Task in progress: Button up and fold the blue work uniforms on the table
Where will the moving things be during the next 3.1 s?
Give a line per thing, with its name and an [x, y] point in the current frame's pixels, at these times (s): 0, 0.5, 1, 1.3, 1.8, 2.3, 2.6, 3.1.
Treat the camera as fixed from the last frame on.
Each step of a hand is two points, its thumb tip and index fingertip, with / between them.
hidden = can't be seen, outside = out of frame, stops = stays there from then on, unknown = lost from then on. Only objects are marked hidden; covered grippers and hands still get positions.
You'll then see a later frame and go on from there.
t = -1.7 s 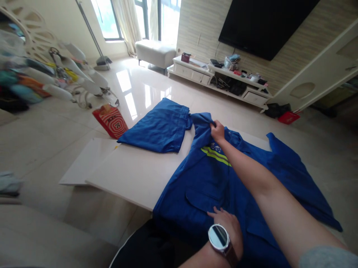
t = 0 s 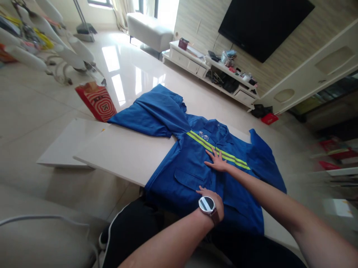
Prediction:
left hand: [212, 198]/[210, 191] [214, 200]/[216, 196] [214, 207]/[217, 199] [215, 206]/[218, 198] [218, 225]/[222, 200] [217, 221]/[225, 213] [211, 225]/[221, 214] [198, 217]/[219, 209]
right hand: [204, 162]/[206, 150] [203, 156]/[206, 145] [204, 152]/[206, 141] [204, 151]/[207, 141] [204, 149]/[207, 139] [219, 157]/[218, 147] [257, 183]/[256, 179] [266, 199]/[261, 197]

